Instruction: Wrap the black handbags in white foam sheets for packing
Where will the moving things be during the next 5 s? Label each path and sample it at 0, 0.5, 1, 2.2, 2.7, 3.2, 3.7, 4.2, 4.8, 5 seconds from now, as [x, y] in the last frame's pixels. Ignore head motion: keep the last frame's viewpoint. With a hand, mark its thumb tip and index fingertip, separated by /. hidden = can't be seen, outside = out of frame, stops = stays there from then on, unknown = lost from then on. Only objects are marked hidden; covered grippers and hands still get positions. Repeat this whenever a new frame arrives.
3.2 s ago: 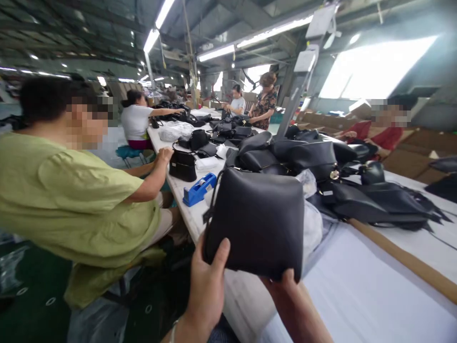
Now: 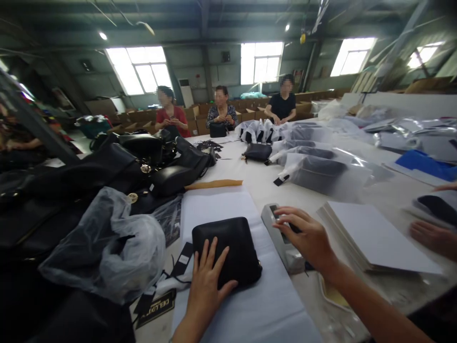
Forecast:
white foam sheet: [228, 259] [225, 239] [224, 236] [225, 240] [224, 239] [222, 232] [225, 242] [223, 263] [222, 265] [226, 265]
left hand: [226, 277]/[227, 247] [223, 265]/[228, 249] [221, 262]/[228, 248] [236, 277]/[227, 249] [230, 271]/[228, 250] [225, 263]/[228, 249] [237, 285]/[227, 250] [187, 266]/[183, 245] [173, 275]/[168, 257] [218, 286]/[220, 254]
right hand: [278, 223]/[278, 225] [223, 194]/[224, 190] [225, 190]/[223, 191] [219, 200]/[219, 197] [219, 217]/[217, 209] [216, 193]/[213, 189] [215, 205]/[214, 206] [220, 208]/[217, 207] [237, 245]/[230, 245] [243, 268]/[233, 270]

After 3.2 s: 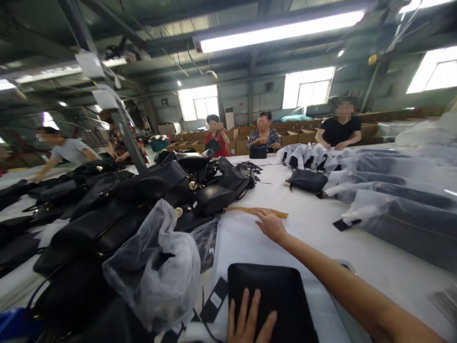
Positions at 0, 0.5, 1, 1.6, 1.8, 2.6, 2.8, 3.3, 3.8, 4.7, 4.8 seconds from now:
white foam sheet: [264, 281] [269, 297] [273, 332] [273, 330] [276, 329] [273, 342] outside [275, 329] [272, 312] [270, 313] [270, 315]
left hand: [267, 333]/[274, 314] outside/[275, 317] [219, 315]/[217, 282] [212, 338]/[208, 305] outside/[277, 334] outside outside outside outside [257, 324]/[263, 301] [265, 340]/[273, 318]
right hand: [258, 225]/[254, 219] [256, 240]/[254, 240] [266, 250]/[261, 246] [300, 326]/[288, 321] outside outside outside outside outside [298, 324]/[301, 328] [298, 322]/[299, 324]

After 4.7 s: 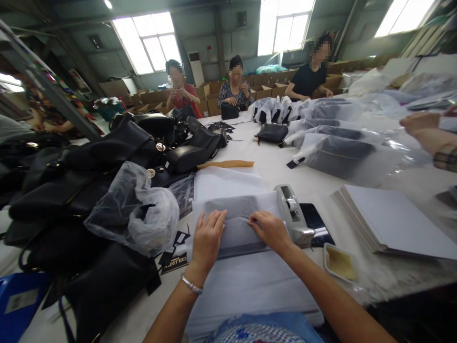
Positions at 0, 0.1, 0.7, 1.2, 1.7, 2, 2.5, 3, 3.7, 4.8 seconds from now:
clear tape strip: hidden hidden hidden [307, 219] [309, 241] [311, 239] [245, 216] [243, 214] hidden hidden
clear tape strip: hidden hidden hidden hidden hidden hidden hidden hidden [304, 219] [260, 234]
left hand: [223, 227]/[227, 214] [228, 232]/[233, 221] [234, 242]/[244, 230] [235, 242]/[244, 230] [236, 242]/[244, 231] [235, 242]/[244, 230] [234, 241]/[244, 230] [234, 240]/[243, 230] [236, 241]/[244, 230] [214, 229]/[221, 210]
right hand: [250, 221]/[252, 223] [250, 221]/[251, 221] [307, 222]/[305, 222] [316, 228]/[312, 226] [316, 245]/[313, 248] [325, 246]/[312, 242] [253, 219]/[258, 217] [270, 197]/[273, 195] [313, 232]/[310, 231] [268, 238]/[266, 239]

